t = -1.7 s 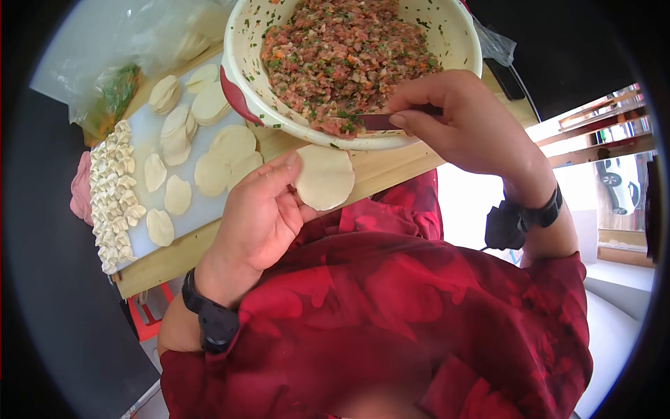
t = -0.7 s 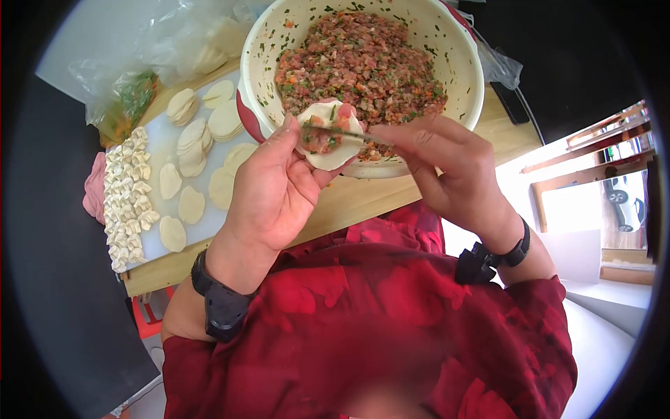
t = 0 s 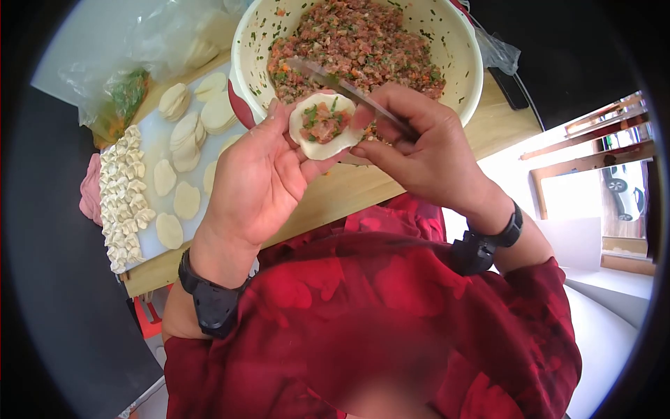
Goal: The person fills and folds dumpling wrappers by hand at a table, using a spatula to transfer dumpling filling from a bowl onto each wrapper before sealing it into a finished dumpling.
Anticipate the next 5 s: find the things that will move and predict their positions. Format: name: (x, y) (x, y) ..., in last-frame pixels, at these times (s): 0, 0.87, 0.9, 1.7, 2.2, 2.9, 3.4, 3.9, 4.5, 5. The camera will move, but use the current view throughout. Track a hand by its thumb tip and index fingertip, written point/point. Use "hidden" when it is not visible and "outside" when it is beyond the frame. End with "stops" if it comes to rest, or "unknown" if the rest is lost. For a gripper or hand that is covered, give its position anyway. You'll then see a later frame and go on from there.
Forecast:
metal filling spatula: (351, 94) (348, 80) (346, 80) (321, 65) (343, 80) (354, 96) (373, 94) (372, 95) (364, 87) (360, 121)
round dumpling wrapper: (326, 126) (325, 119) (325, 119) (324, 107) (137, 119) (147, 120) stops
round dumpling wrapper: (164, 177) (164, 177) (164, 177) (164, 177) (164, 177) (164, 177) (164, 177) (164, 177) (168, 175) (178, 167)
left hand: (272, 104)/(309, 87) (299, 105)/(329, 93) (297, 104)/(328, 93) (306, 118)/(294, 112) (131, 117)/(131, 113) (132, 123)/(132, 116) (133, 202)/(125, 191) (137, 222)/(133, 214) (162, 164)/(161, 149) (162, 163)/(160, 165)
right hand: (364, 148)/(363, 124) (342, 123)/(354, 110) (340, 127)/(351, 113) (325, 111)/(323, 108) (353, 112)/(339, 102) (362, 124)/(347, 115) (375, 123)/(365, 116) (373, 124)/(363, 117) (389, 92)/(386, 91) (382, 118)/(377, 116)

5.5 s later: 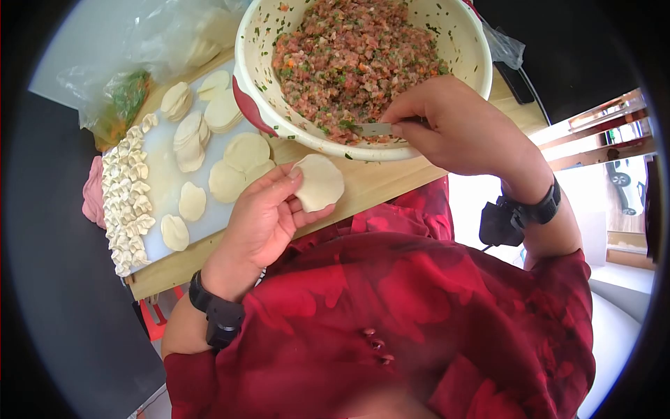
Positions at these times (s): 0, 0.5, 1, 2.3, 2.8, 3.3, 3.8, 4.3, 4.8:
metal filling spatula: (383, 129) (368, 165) (365, 110) (371, 98) (377, 67) (379, 66) (365, 69) (358, 108) (329, 103)
round dumpling wrapper: (317, 182) (322, 183) (310, 114) (347, 107) (353, 93) (353, 95) (358, 99) (350, 113) (320, 124)
left hand: (294, 171)/(313, 165) (286, 171)/(315, 161) (266, 112)/(298, 94) (291, 88)/(328, 77) (293, 87)/(330, 69) (305, 88)/(342, 76) (324, 95)/(349, 82) (336, 124)/(335, 102) (323, 128)/(320, 113)
right hand: (410, 125)/(395, 123) (403, 164)/(379, 156) (435, 129)/(394, 103) (426, 111)/(400, 94) (391, 130)/(384, 102) (376, 120)/(381, 105) (366, 112)/(381, 91) (370, 119)/(375, 107) (354, 120)/(362, 112)

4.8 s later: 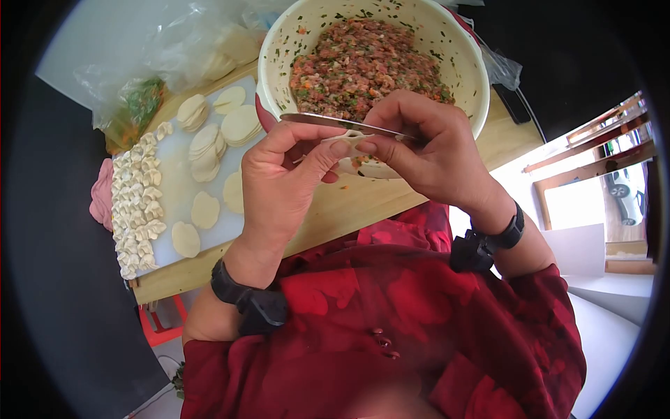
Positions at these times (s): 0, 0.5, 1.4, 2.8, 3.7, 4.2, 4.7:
metal filling spatula: (349, 126) (354, 103) (407, 95) (406, 152) (406, 158) (386, 180) (408, 126)
round dumpling wrapper: (350, 144) (345, 135) (164, 140) stops
round dumpling wrapper: (254, 163) (254, 163) (254, 163) (336, 205) (352, 199) (341, 197) (324, 136)
left hand: (342, 147)/(340, 134) (336, 138)/(329, 133) (158, 137)/(158, 134) (315, 197)/(329, 186) (346, 194)/(351, 174) (317, 184)/(339, 168) (296, 127)/(320, 104)
right hand: (370, 141)/(377, 134) (355, 131)/(352, 135) (403, 125)/(395, 122) (441, 148)/(435, 148) (436, 161)/(429, 158) (431, 186)/(415, 177) (445, 153)/(439, 135)

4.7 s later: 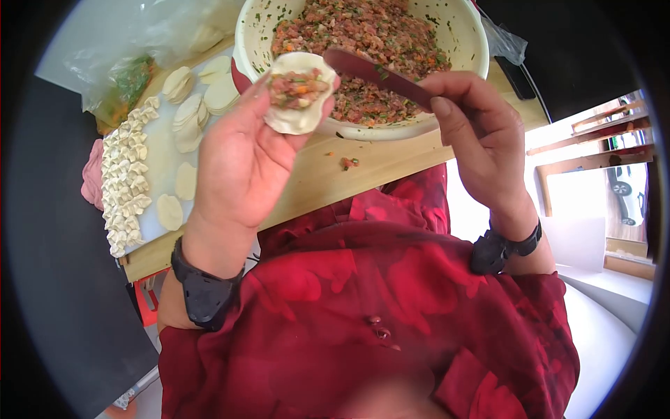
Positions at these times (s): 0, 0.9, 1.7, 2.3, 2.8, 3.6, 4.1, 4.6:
metal filling spatula: (389, 80) (323, 179) (378, 150) (389, 132) (396, 122) (418, 124) (418, 105) (401, 92)
round dumpling wrapper: (297, 93) (240, 218) (303, 189) (305, 186) stops
left hand: (264, 84)/(294, 61) (216, 210)/(237, 189) (277, 172)/(303, 159) (277, 168)/(306, 155) (282, 169)/(310, 156) (277, 171)/(304, 154) unknown
right hand: (434, 111)/(426, 89) (344, 179)/(338, 170) (429, 159)/(408, 147) (433, 140)/(419, 131) (432, 128)/(425, 118) (446, 127)/(439, 120) (450, 111)/(445, 103) (428, 102)/(423, 93)

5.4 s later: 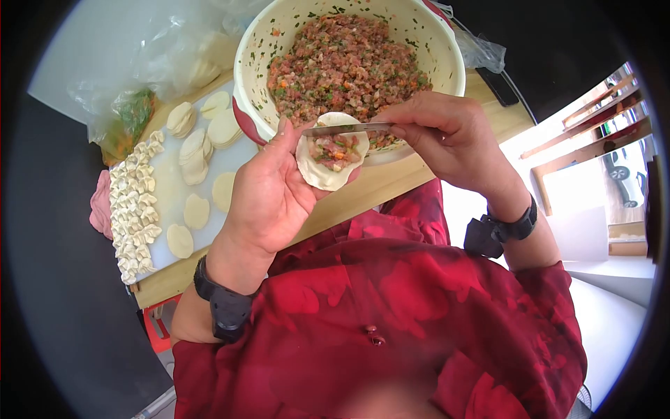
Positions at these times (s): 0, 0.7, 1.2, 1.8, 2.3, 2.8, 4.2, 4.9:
metal filling spatula: (361, 128) (350, 120) (365, 62) (351, 70) (332, 91) (342, 59) (368, 90) (372, 129)
round dumpling wrapper: (333, 151) (331, 118) (335, 121) (333, 122) (335, 129) (330, 108) (158, 158) (158, 158)
round dumpling wrapper: (224, 192) (224, 192) (224, 192) (224, 192) (224, 192) (224, 192) (224, 192) (267, 180)
left hand: (283, 120)/(323, 107) (279, 99)/(320, 80) (296, 100)/(334, 92) (324, 112)/(332, 99) (320, 125)/(318, 104) (294, 108)/(282, 103) (221, 190)/(211, 178) (252, 176)/(262, 166)
right hand: (403, 129)/(390, 121) (362, 135)/(357, 116) (355, 111)/(359, 108) (354, 113)/(365, 101) (344, 119)/(350, 111) (331, 95)/(320, 86) (395, 91)/(392, 90) (390, 121)/(385, 123)

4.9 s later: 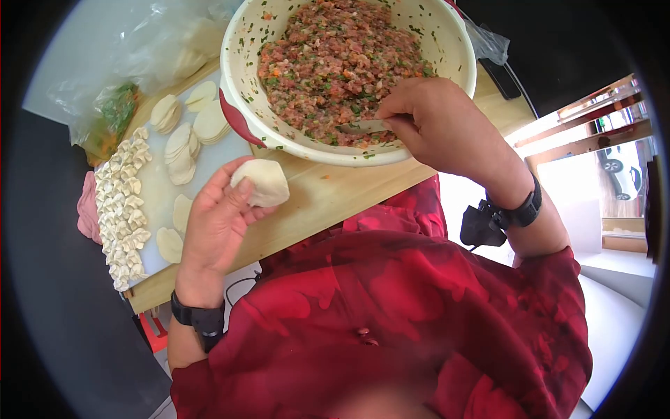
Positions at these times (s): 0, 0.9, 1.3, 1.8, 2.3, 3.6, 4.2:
metal filling spatula: (377, 125) (376, 130) (372, 124) (359, 164) (369, 152) (313, 105) (322, 93)
round dumpling wrapper: (261, 182) (319, 204) (321, 195) (323, 191) (322, 160) (305, 150) (299, 139)
left hand: (244, 178)/(254, 165) (290, 182)/(315, 182) (295, 177)/(323, 173) (286, 176)/(319, 167) (278, 148)/(312, 129) (315, 139)/(330, 121) (291, 143)/(300, 119)
right hand: (398, 117)/(392, 118) (397, 121)/(391, 119) (388, 120)/(387, 120) (408, 152)/(395, 150) (408, 150)/(403, 146) (331, 128)/(342, 119) (329, 137)/(342, 124)

